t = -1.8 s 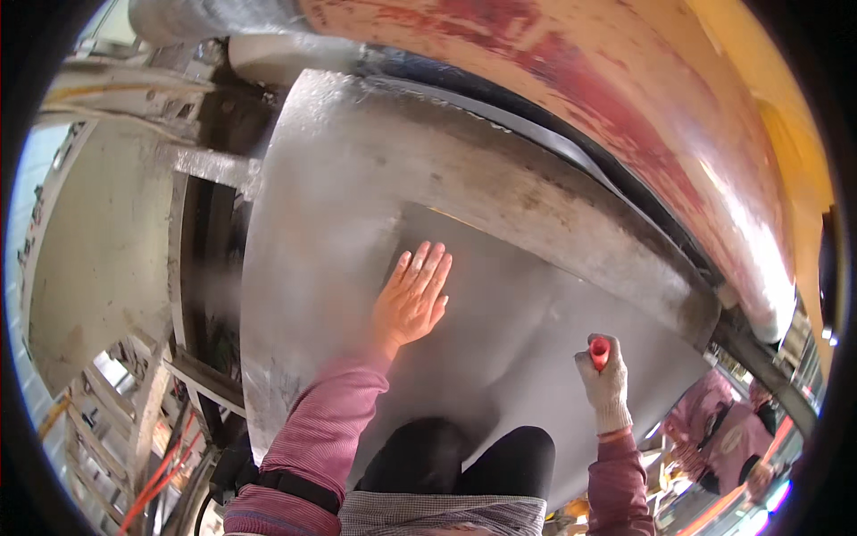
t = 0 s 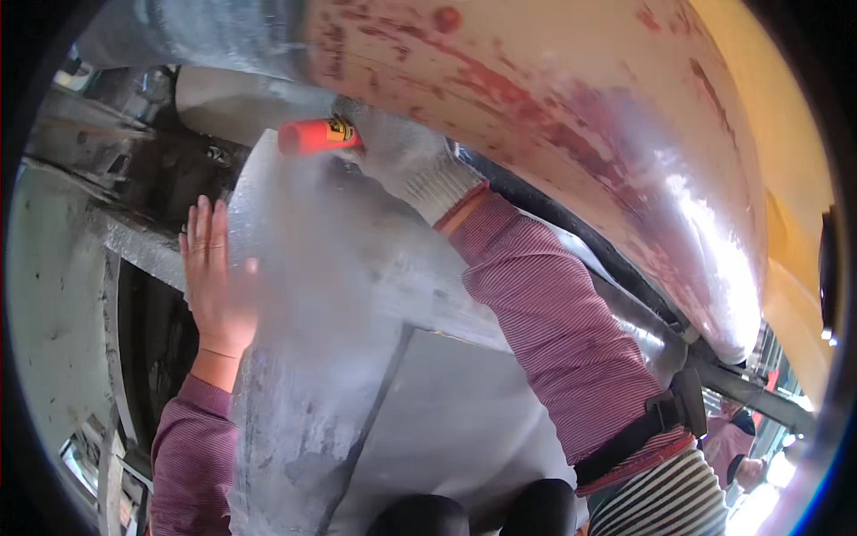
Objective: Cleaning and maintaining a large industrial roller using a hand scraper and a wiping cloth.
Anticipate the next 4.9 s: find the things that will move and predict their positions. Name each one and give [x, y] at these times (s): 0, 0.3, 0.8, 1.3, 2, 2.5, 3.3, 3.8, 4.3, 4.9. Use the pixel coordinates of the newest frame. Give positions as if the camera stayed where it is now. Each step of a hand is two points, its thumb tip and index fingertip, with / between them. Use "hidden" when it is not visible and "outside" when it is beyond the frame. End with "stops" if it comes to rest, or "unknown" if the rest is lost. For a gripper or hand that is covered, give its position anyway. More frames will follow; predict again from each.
red-handled scraper: [335, 134] [421, 167] [606, 284] [665, 329] [592, 452] [609, 429] stops
left hand: [255, 252]/[223, 199] [247, 245]/[227, 195] [221, 244]/[205, 200] [590, 279]/[597, 248] [585, 254]/[583, 229] [646, 289]/[649, 270] [673, 317]/[670, 297] [657, 359]/[668, 331] [603, 247]/[605, 223] [579, 256]/[578, 226]
right hand: [347, 143]/[352, 114] [421, 170]/[426, 150] [602, 287]/[603, 272] [670, 339]/[678, 329] [589, 459]/[603, 444] [603, 434]/[620, 427] [602, 438]/[617, 428] [605, 433]/[621, 425] stops

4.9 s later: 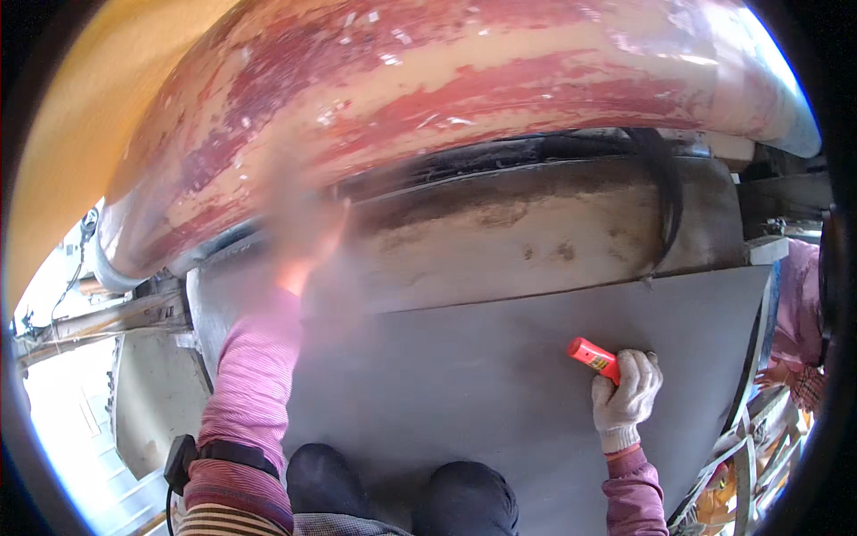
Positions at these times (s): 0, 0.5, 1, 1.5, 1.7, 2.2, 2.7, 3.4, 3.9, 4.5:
red-handled scraper: [605, 363] [616, 360] [619, 360] [596, 365] [585, 366] stops
left hand: [335, 199]/[326, 175] [312, 187]/[307, 175] [361, 179]/[346, 164] [584, 171]/[564, 131] [596, 170]/[577, 160] [601, 162]/[572, 158] [587, 155]/[582, 148] [609, 141]/[571, 144] [583, 153]/[529, 156] [590, 202]/[572, 169]

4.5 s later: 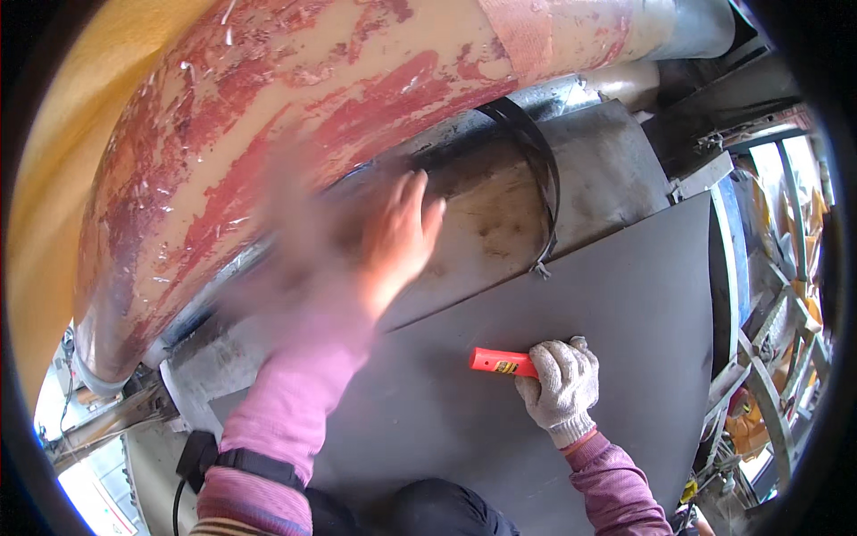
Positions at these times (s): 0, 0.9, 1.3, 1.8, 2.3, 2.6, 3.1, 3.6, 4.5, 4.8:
red-handled scraper: [517, 364] [529, 349] [544, 362] [421, 414] [405, 402] [379, 436] [373, 435] [375, 427] stops
left hand: [447, 205]/[421, 179] [257, 395]/[224, 370] [273, 394]/[235, 368] [261, 399]/[227, 376] [195, 416]/[202, 383] [178, 463]/[198, 425] [259, 402]/[223, 390] [254, 400]/[217, 391] [236, 406]/[210, 397] [260, 366]/[225, 347]
right hand: [526, 370]/[537, 350] [546, 355]/[557, 332] [572, 360]/[565, 339] [444, 404]/[433, 400] [426, 385]/[415, 381] [395, 417]/[383, 411] [419, 426]/[381, 399] [529, 389]/[562, 376] [510, 401]/[545, 391] [502, 403]/[537, 394]

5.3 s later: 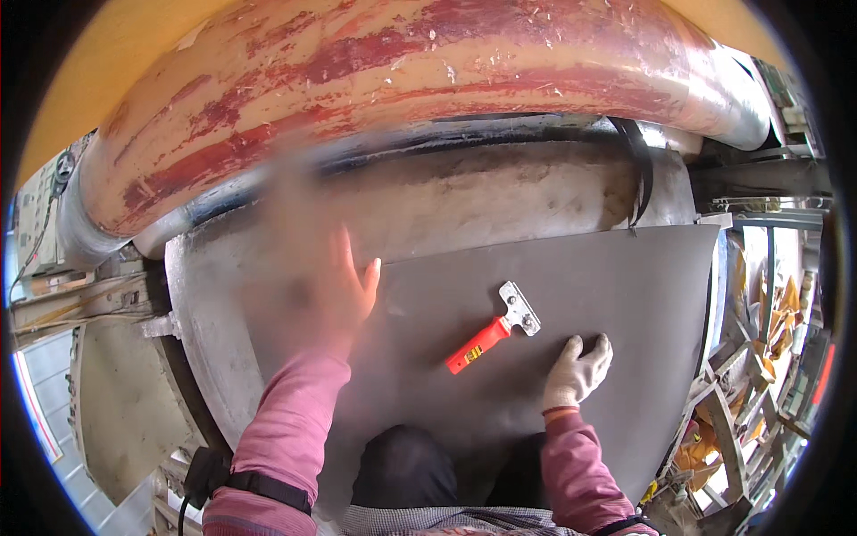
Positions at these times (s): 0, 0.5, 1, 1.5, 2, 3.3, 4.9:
short dark scrap of sheet: hidden hidden hidden [574, 218] [740, 288] hidden hidden
left hand: [372, 263]/[339, 225] [366, 266]/[332, 228] [363, 267]/[339, 231] [358, 263]/[337, 229] [327, 254]/[310, 225] [348, 267]/[327, 233] [351, 271]/[326, 233]
right hand: [584, 341]/[608, 336] [494, 127]/[492, 120] [480, 107]/[480, 121] [596, 231]/[589, 226] [753, 313]/[746, 305] [532, 92]/[525, 80] [588, 264]/[601, 237]

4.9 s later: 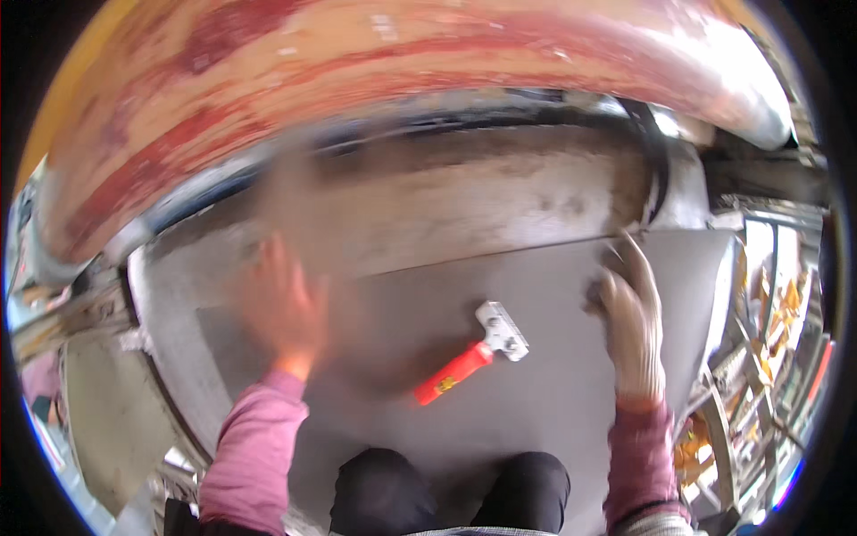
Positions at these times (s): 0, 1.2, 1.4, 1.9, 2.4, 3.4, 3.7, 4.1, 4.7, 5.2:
red-handled scraper: [475, 356] [475, 356] [475, 356] [475, 356] [475, 356] [479, 360] [524, 353] [578, 325] [583, 302] [602, 289]
left hand: [316, 278]/[284, 237] [254, 256]/[227, 234] [246, 216]/[220, 197] [312, 233]/[266, 200] [318, 288]/[278, 251] [340, 282]/[296, 241] [341, 282]/[297, 241] [336, 284]/[293, 242] [323, 299]/[289, 261] [351, 280]/[301, 239]
right hand: [599, 279]/[616, 246] [594, 331]/[620, 312] [595, 331]/[623, 312] [586, 344]/[619, 324] [568, 345]/[604, 322] [458, 387]/[462, 355] [494, 389]/[502, 370] [579, 365]/[603, 324] [598, 318]/[602, 314] [603, 309]/[622, 296]

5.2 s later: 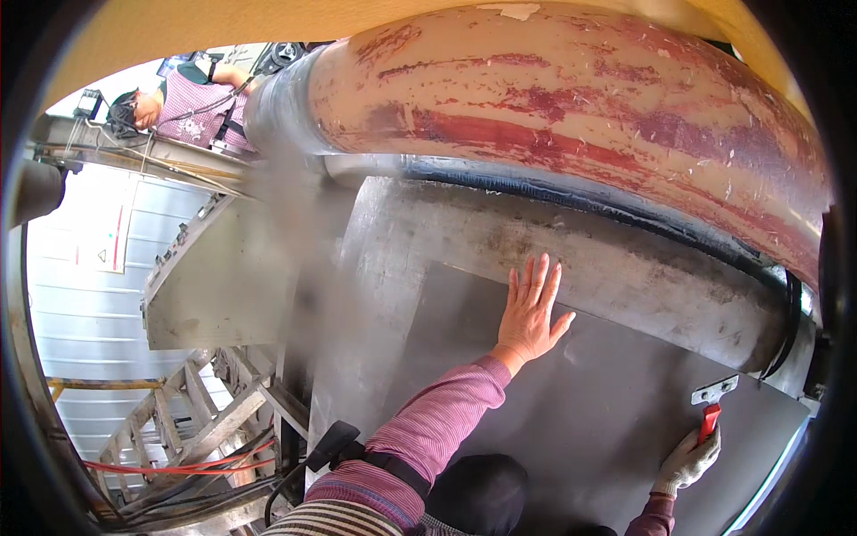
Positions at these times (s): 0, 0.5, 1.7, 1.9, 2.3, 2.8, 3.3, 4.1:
red-handled scraper: [711, 413] [714, 413] [720, 417] [721, 415] [703, 405] [692, 424] stops
left hand: [569, 314]/[556, 264] [568, 309]/[554, 258] [497, 296]/[466, 256] [505, 310]/[488, 262] [464, 295]/[450, 257] [479, 296]/[470, 257] [694, 337]/[696, 291] [680, 327]/[697, 291]
right hand: [702, 431]/[719, 427] [704, 431]/[721, 426] [708, 437]/[725, 431] [709, 437]/[726, 433] [684, 442]/[710, 423] [754, 445]/[769, 436] [751, 444]/[766, 434] [740, 444]/[764, 428]

